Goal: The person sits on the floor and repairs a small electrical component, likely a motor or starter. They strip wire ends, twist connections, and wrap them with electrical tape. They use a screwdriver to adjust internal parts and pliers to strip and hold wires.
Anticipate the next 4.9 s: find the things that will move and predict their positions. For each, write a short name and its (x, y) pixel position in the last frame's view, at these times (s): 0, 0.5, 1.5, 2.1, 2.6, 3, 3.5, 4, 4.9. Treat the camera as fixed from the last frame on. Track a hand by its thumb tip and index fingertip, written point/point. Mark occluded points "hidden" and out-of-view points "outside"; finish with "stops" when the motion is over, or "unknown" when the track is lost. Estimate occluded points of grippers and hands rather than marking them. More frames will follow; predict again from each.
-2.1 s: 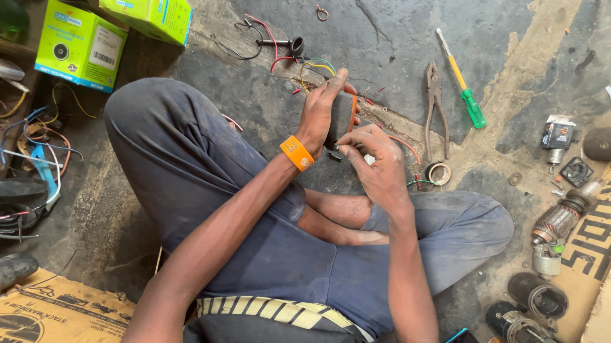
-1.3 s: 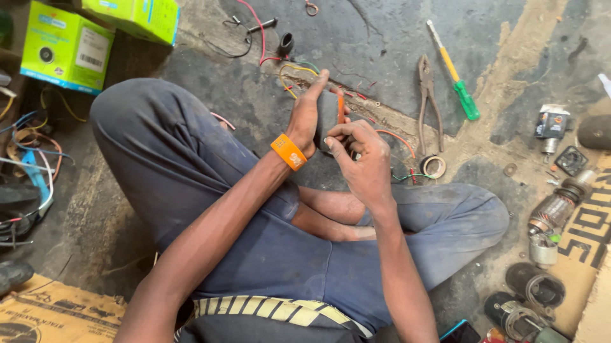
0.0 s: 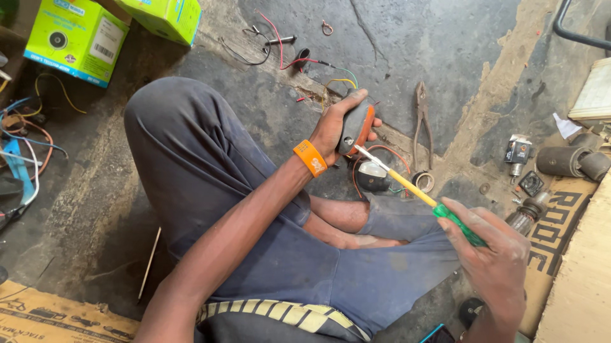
black and orange indicator lamp with wires: (356, 128) (355, 124) (339, 118) (342, 125) (350, 128) (353, 133) (364, 140) (372, 144) (372, 147)
green and yellow screwdriver: (421, 195) (413, 193) (408, 190) (401, 204) (411, 202) (407, 196) (397, 212) (390, 217) (394, 218)
left hand: (362, 90)/(371, 109) (365, 94)/(371, 112) (362, 106)/(337, 91) (333, 110)/(342, 92) (345, 111)/(351, 104) (363, 111)/(356, 118) (380, 125)/(371, 122) (381, 126)/(378, 129) (382, 127)/(376, 128)
right hand: (442, 220)/(450, 196) (436, 222)/(441, 199) (412, 208)/(422, 193) (406, 226)/(413, 214) (414, 222)/(428, 209) (414, 224)/(427, 208) (408, 234)/(412, 227) (400, 236)/(396, 237) (404, 240)/(398, 234)

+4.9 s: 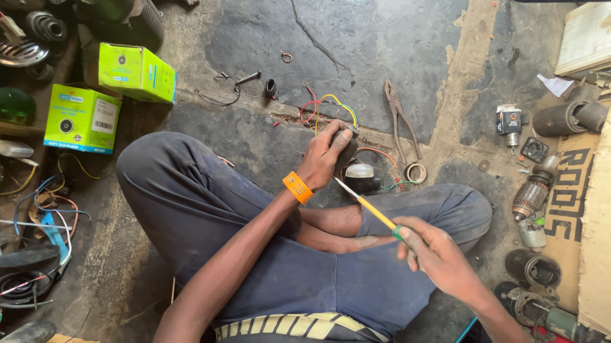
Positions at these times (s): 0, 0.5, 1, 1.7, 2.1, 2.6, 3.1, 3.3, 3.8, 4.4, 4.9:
black and orange indicator lamp with wires: (345, 152) (345, 152) (344, 150) (348, 154) (350, 152) (352, 155) (352, 157) (351, 157) (351, 157) (353, 167) (353, 171)
green and yellow screwdriver: (377, 214) (382, 214) (382, 210) (382, 214) (385, 213) (380, 223) (383, 226) (386, 225) (381, 224) (385, 223) (383, 228)
left hand: (347, 132)/(346, 134) (346, 131)/(346, 135) (345, 128)/(346, 131) (349, 136)/(350, 136) (342, 132)/(347, 133) (351, 132)/(352, 136) (364, 153)/(361, 138) (367, 152)/(356, 147) (364, 147)/(351, 147) (358, 145)/(357, 148) (369, 163)/(349, 168)
right hand: (399, 234)/(394, 229) (397, 237)/(411, 224) (405, 231)/(407, 218) (399, 233)/(406, 225) (406, 234)/(410, 221) (400, 232)/(388, 239) (401, 229)/(388, 240) (400, 248)/(412, 234) (396, 249)/(404, 239) (400, 244)/(405, 235) (400, 252)/(406, 235)

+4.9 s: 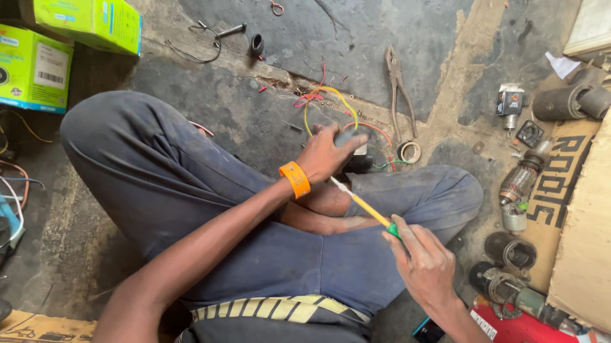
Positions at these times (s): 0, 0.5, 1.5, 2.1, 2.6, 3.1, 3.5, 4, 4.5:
black and orange indicator lamp with wires: (344, 147) (338, 173) (337, 199) (337, 193) (330, 147) (345, 142) (343, 150) (319, 166) (328, 170)
green and yellow screwdriver: (372, 212) (366, 233) (375, 246) (367, 237) (397, 228) (369, 74) stops
left hand: (361, 139)/(339, 143) (353, 161)/(337, 160) (354, 174)/(351, 189) (350, 175)/(346, 189) (342, 133)/(330, 125) (348, 154)/(351, 122) (337, 159)/(342, 131) (287, 63)/(302, 66) (320, 89)/(326, 88)
right hand: (387, 235)/(395, 218) (382, 253)/(377, 251) (394, 277)/(387, 248) (392, 276)/(384, 245) (412, 252)/(414, 225) (386, 101)/(390, 91) (345, 137)/(344, 124) (335, 155)/(327, 151) (343, 144)/(350, 112)

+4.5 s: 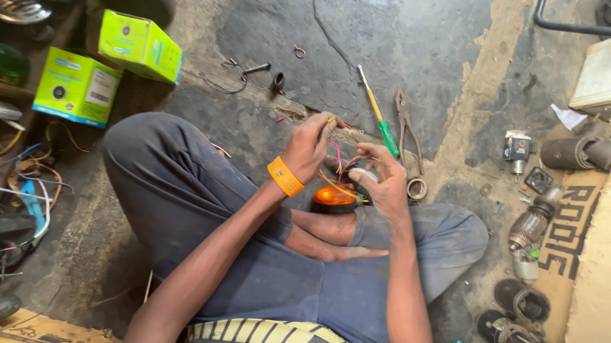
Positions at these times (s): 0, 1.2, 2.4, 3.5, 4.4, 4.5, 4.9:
black and orange indicator lamp with wires: (334, 200) (333, 200) (324, 194) stops
rusty metal pliers: (407, 129) (408, 133) (349, 152) (404, 139) (355, 151) (354, 153) (351, 154)
left hand: (331, 124)/(337, 123) (327, 123)/(333, 118) (335, 129)/(333, 122) (332, 126)/(332, 126) (339, 136)/(336, 143) (340, 138)/(338, 145) (336, 138)/(329, 141)
right hand: (350, 176)/(359, 146) (403, 153)/(419, 144) (355, 170)/(357, 143) (395, 149)/(389, 136) (357, 164)/(361, 135) (357, 165)/(362, 134) (353, 167)/(358, 140)

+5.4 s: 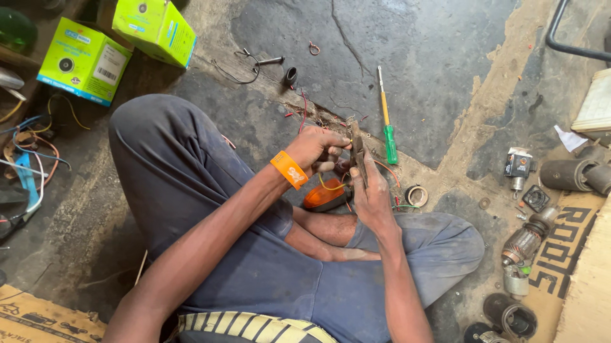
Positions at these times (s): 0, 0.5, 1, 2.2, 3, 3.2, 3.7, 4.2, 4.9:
black and orange indicator lamp with wires: (325, 195) (324, 196) (325, 195) (325, 193) (324, 195) (327, 193) (325, 195) (320, 192) (314, 188)
rusty metal pliers: (359, 159) (357, 157) (360, 156) (354, 160) (356, 168) (378, 157) (355, 158) (350, 178) (337, 171)
left hand: (344, 142)/(343, 148) (345, 148)/(343, 141) (347, 141)/(346, 141) (349, 141)/(332, 148) (344, 157)/(343, 150) (348, 141)/(357, 133) (339, 148)/(338, 142) (336, 167)/(338, 161) (321, 154)/(326, 151)
right hand: (354, 169)/(362, 144) (356, 171)/(365, 147) (359, 169)/(366, 145) (352, 175)/(357, 152) (355, 176)/(354, 153) (370, 163)/(364, 154) (353, 173)/(357, 150) (352, 193)/(344, 169) (336, 186)/(339, 154)

